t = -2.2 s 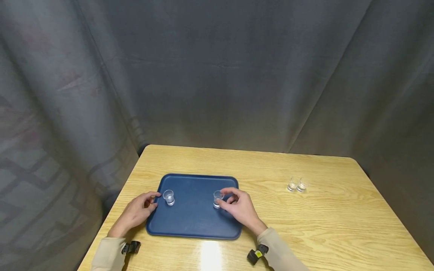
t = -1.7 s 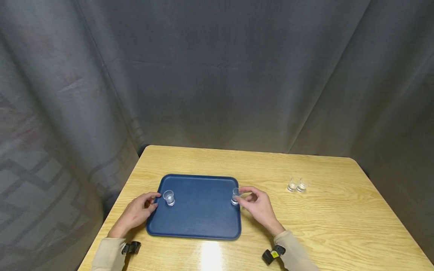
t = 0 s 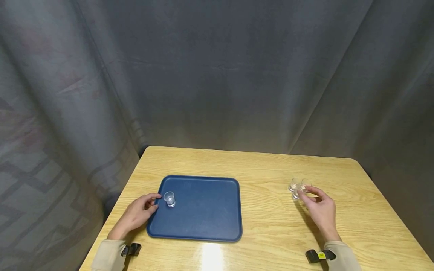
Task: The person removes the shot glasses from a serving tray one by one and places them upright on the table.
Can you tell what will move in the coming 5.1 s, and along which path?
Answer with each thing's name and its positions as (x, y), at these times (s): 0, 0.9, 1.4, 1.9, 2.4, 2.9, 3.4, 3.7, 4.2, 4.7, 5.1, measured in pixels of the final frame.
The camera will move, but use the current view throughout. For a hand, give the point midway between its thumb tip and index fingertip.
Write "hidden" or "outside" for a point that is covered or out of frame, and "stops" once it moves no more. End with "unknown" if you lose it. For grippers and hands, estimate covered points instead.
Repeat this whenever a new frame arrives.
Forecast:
right hand: (307, 191) (309, 193) (309, 193) (313, 190) (307, 189) (290, 189) (261, 194) (244, 194) (215, 194) (187, 195) (172, 196)

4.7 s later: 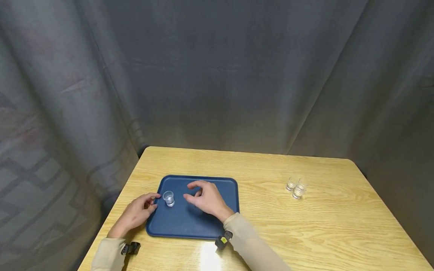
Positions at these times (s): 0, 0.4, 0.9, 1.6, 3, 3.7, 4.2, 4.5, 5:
clear shot glass: (169, 198) (169, 198) (168, 197) (170, 197) (229, 192) (261, 191) (289, 184) (303, 184) (314, 187)
right hand: (186, 194) (171, 195) (168, 199) (170, 199) (232, 192) (267, 190) (299, 183) (314, 181) (325, 186)

